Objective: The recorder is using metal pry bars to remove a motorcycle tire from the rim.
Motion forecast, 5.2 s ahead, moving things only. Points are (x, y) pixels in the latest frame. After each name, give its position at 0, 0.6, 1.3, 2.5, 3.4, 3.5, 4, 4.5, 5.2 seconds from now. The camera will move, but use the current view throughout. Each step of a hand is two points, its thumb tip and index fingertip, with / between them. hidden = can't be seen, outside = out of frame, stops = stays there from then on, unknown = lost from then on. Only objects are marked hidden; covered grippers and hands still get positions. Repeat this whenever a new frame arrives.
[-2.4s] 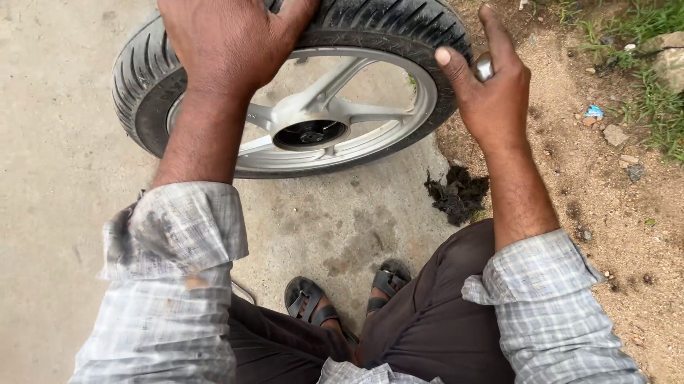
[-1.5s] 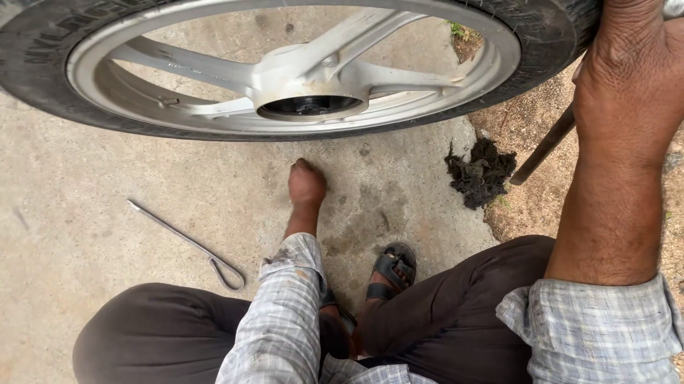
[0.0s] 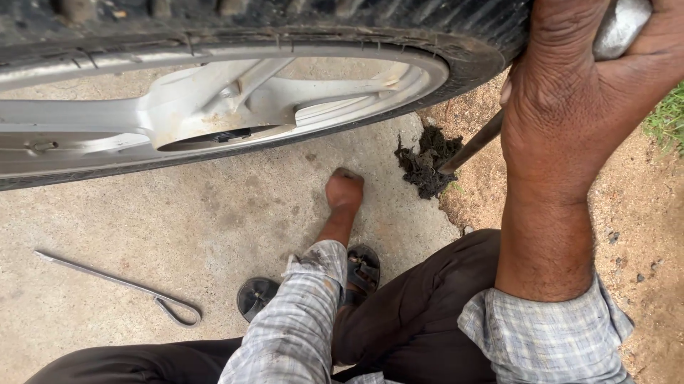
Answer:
motorcycle wheel with tire: (214, 112) (205, 118) (159, 119) (100, 13) (187, 128) (194, 132) (200, 128) (201, 122) (217, 124)
thick straight metal pry bar: (492, 130) (480, 163) (477, 159) (300, 218) (421, 182) (410, 185) (389, 169) (332, 159) (353, 140)
left hand: (354, 176)/(352, 178) (324, 185)/(324, 182) unknown
right hand: (556, 19)/outside outside/(525, 30) (454, 8)/(439, 25) (121, 140)/(162, 81) (373, 79)/(367, 100) (362, 74)/(356, 96) (344, 80)/(343, 92) (315, 71)/(320, 97) (345, 82)/(345, 100)

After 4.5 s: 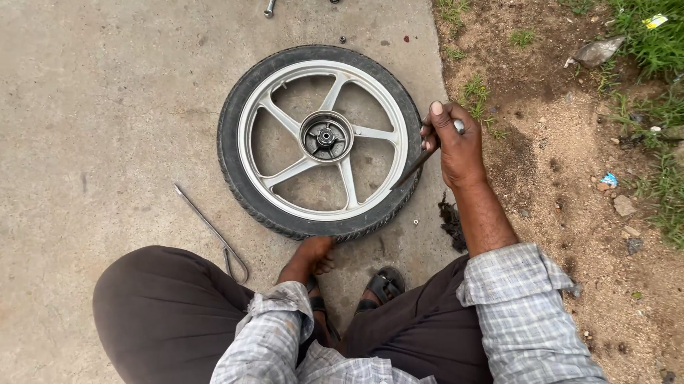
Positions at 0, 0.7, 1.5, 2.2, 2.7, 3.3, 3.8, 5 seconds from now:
thick straight metal pry bar: (423, 158) (435, 160) (431, 168) (431, 162) (437, 128) (374, 137) (381, 115) (339, 20)
thin pry bar with loop handle: (214, 231) (217, 222) (196, 169) (230, 176) (223, 132) (256, 119) (253, 109) (248, 72)
left hand: (334, 240)/(334, 254) (261, 249)/(236, 257) (224, 180)/(235, 189) (252, 180)/(257, 187) (248, 143)/(251, 151) (266, 139)/(265, 153) (258, 129)/(248, 139) (248, 92)/(240, 104)
right hand: (433, 105)/(428, 122) (443, 122)/(437, 137) (438, 124)/(433, 137) (448, 112)/(441, 123) (475, 93)/(465, 103) (393, 95)/(384, 107) (385, 68)/(388, 95) outside

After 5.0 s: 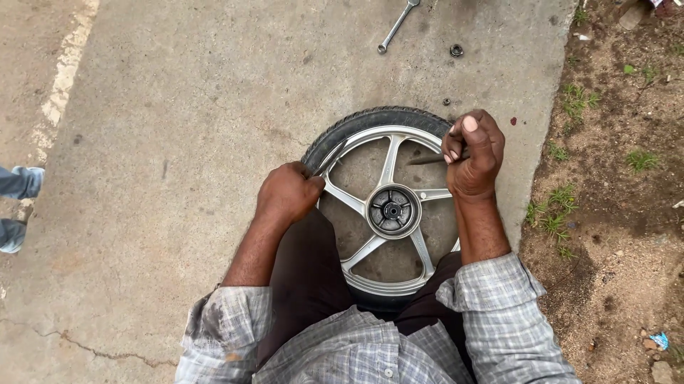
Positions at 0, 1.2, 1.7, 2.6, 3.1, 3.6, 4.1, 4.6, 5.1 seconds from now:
thick straight metal pry bar: (438, 159) (397, 75) (395, 67) (385, 116) (402, 119) (411, 134) (407, 146) (406, 149) (404, 152)
thin pry bar with loop handle: (326, 162) hidden hidden hidden hidden hidden hidden (357, 138) (365, 139)
left hand: (320, 183)/(309, 184) (345, 111)/(328, 113) (345, 106)/(329, 106) (334, 145)/(319, 141) (372, 134)/(358, 131) (340, 143)/(331, 127) (357, 151)/(335, 142) (357, 118)/(345, 110) (367, 114)/(351, 109)
right hand: (473, 121)/(463, 131) (419, 1)/(417, 17) outside/(405, 20) (399, 86)/(404, 90) (411, 88)/(421, 86) (428, 111)/(433, 110) (419, 129)/(423, 128) (416, 143)/(423, 141) (417, 149)/(423, 146)

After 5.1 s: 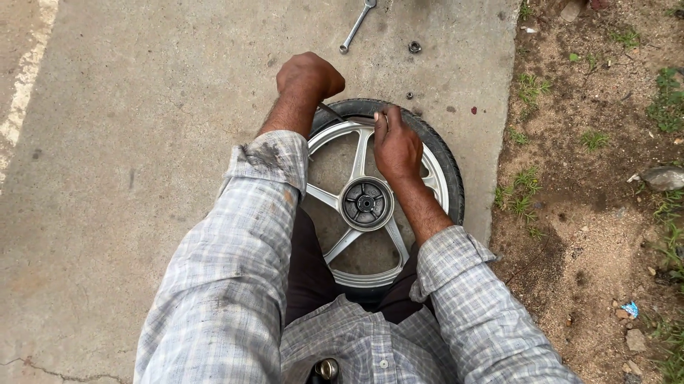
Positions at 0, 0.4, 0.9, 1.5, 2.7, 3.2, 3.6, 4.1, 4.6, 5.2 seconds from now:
thick straight metal pry bar: (367, 121) (367, 139) (366, 156) (363, 155) (366, 186) (409, 138) (420, 132) (428, 98) (432, 75) (434, 72)
thin pry bar with loop handle: (328, 110) (332, 123) (337, 140) (337, 142) (340, 163) (345, 168) (345, 166) (349, 169) (351, 168) (351, 163)
left hand: (328, 84)/(313, 81) (351, 100)/(338, 107) (362, 162)/(341, 155) (364, 192)/(343, 158) (347, 230)/(347, 189) (361, 242)/(332, 196) (361, 243)/(333, 198) (363, 244)/(336, 198) (361, 244)/(333, 192) (366, 239)/(332, 189)
right hand: (378, 116)/(384, 114) (374, 150)/(379, 144) (374, 186)/(380, 175) (370, 196)/(379, 180) (389, 206)/(387, 202) (430, 153)/(430, 149) (439, 136)/(440, 135) (452, 77)/(456, 68) (464, 20)/(462, 20) (452, 33)/(449, 40)

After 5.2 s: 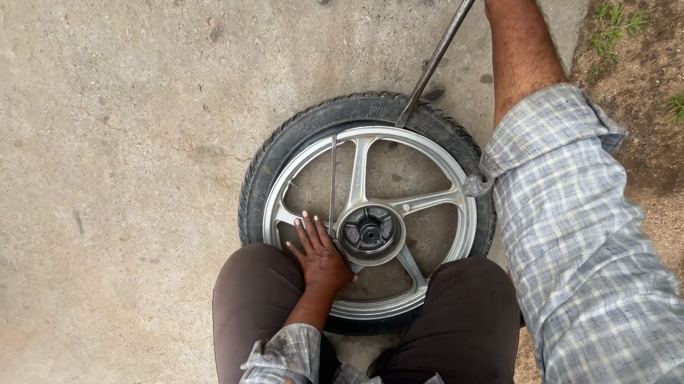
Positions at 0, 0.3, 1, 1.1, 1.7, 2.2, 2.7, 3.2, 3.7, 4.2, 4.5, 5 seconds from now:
thick straight metal pry bar: (438, 55) (433, 60) (428, 157) (431, 178) (409, 206) (401, 209) (464, 224) (438, 275) (477, 255) (461, 253) (462, 270) outside
thin pry bar with loop handle: (332, 190) (331, 187) (334, 184) (336, 187) (337, 185) (337, 185) (329, 180) (324, 203) (334, 197) stops
left hand: (357, 275)/(312, 217) (357, 273)/(312, 215) (355, 272)/(316, 213) (357, 273)/(318, 215) (355, 277)/(319, 219) (359, 275)/(320, 215) (356, 265)/(319, 212) (344, 291)/(319, 253) unknown
right hand: outside/(461, 4) (465, 1)/(458, 16) (462, 146)/(463, 137) (456, 180)/(460, 167) (406, 260)/(420, 242) (394, 258)/(405, 264) (425, 298)/(426, 300) (408, 321)/(412, 329) (437, 295)/(436, 310) (434, 304)/(436, 317) (436, 316)/(436, 324) outside

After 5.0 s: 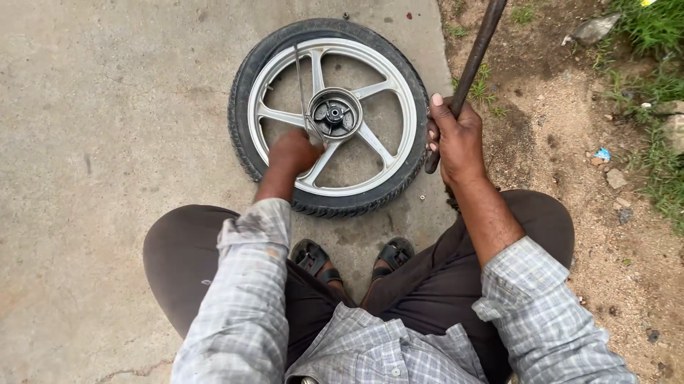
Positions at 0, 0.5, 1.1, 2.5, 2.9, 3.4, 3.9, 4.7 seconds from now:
motorcycle wheel with tire: (332, 115) (336, 116) (331, 118) (323, 116) (321, 115) stops
thick straight metal pry bar: (470, 69) (442, 129) (467, 164) (445, 166) (462, 165) (461, 165) (464, 169) (454, 175)
left hand: (324, 149)/(306, 141) (351, 222)/(342, 186) (307, 211)/(307, 187) (364, 221)/(354, 188) (391, 191)/(372, 174) (389, 183)/(374, 172) stops
right hand: (433, 100)/(433, 112) (435, 142)/(432, 138) (462, 166)/(461, 169) (475, 170)/(468, 170) (511, 173)/(503, 171) (510, 172)/(503, 171) (516, 176)/(505, 175) (514, 185)/(500, 174)

